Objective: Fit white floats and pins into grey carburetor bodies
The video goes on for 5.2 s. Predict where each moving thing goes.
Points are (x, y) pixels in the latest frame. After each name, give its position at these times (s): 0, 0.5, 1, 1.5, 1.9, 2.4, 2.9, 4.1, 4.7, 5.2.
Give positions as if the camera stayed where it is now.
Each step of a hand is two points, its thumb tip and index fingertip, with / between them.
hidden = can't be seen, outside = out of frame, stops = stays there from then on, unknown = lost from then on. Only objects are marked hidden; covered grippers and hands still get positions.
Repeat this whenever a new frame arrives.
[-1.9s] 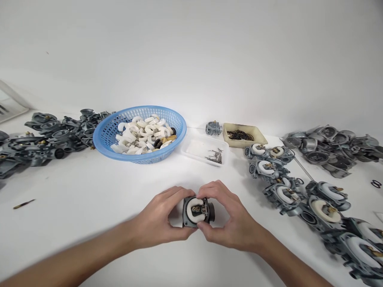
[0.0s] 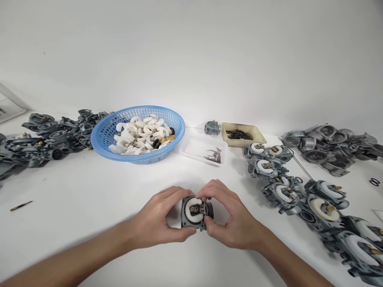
right hand: (210, 216)/(198, 203) (201, 223)/(194, 201) (201, 221)/(195, 200) (211, 219)/(198, 197) (209, 218)/(198, 199) (210, 218)/(198, 198) (210, 219)/(199, 201) (211, 216)/(204, 214) stops

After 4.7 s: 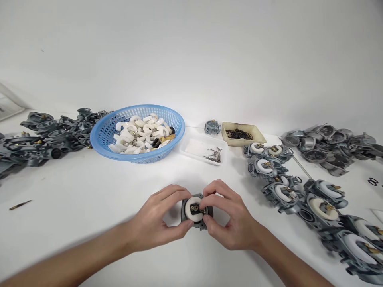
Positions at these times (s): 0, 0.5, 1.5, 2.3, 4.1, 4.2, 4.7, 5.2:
grey carburetor body with white float: (196, 211) (196, 211) (196, 211) (196, 212) (305, 161) (302, 161) (308, 167) (308, 167)
left hand: (190, 218)/(195, 201) (190, 217)/(195, 200) (189, 217)/(196, 200) (186, 221)/(194, 194) (183, 206)/(189, 191) stops
right hand: (209, 214)/(203, 213) (209, 215)/(202, 213) (210, 213)/(202, 212) (196, 230)/(190, 194) (298, 160)/(295, 155) (298, 161)/(294, 156) (299, 165)/(295, 159) (314, 169)/(298, 160)

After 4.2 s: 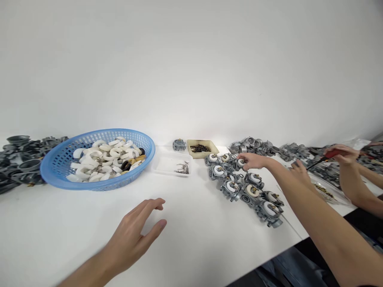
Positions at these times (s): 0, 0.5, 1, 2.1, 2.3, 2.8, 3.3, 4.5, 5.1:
grey carburetor body with white float: (241, 163) (245, 167) (244, 167) (232, 161) stops
grey carburetor body: hidden hidden hidden hidden (13, 179) (19, 172) hidden (152, 226) (158, 222)
left hand: (162, 218)/(165, 203) (162, 220)/(167, 206) (162, 218)/(165, 205) (44, 180)/(44, 174) outside (31, 177)/(15, 172) unknown
right hand: (239, 163)/(238, 161) (241, 166)/(238, 163) (248, 168)/(239, 163) (175, 207)/(169, 207) (178, 205)/(173, 206) (180, 203)/(174, 205) (178, 206)/(172, 209) (183, 196)/(178, 200) (173, 222)/(168, 213)

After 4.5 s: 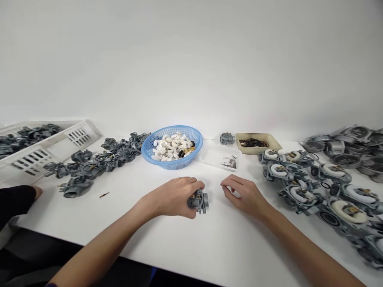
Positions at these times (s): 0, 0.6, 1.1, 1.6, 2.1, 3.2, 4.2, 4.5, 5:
grey carburetor body: (198, 201) (203, 200) (207, 201) (207, 201) (207, 200) (213, 201) (207, 196) stops
white plastic float: hidden hidden hidden hidden hidden (221, 190) (205, 194) stops
left hand: (191, 209)/(200, 194) (201, 210)/(210, 188) (206, 213)/(209, 196) (161, 142)/(159, 139) unknown
right hand: (226, 186)/(222, 189) (216, 205)/(211, 196) (219, 209)/(218, 202) (219, 209)/(217, 202) (217, 210)/(217, 202) (228, 191)/(219, 180) (208, 204)/(207, 186) (211, 205)/(208, 185) (220, 201)/(212, 190)

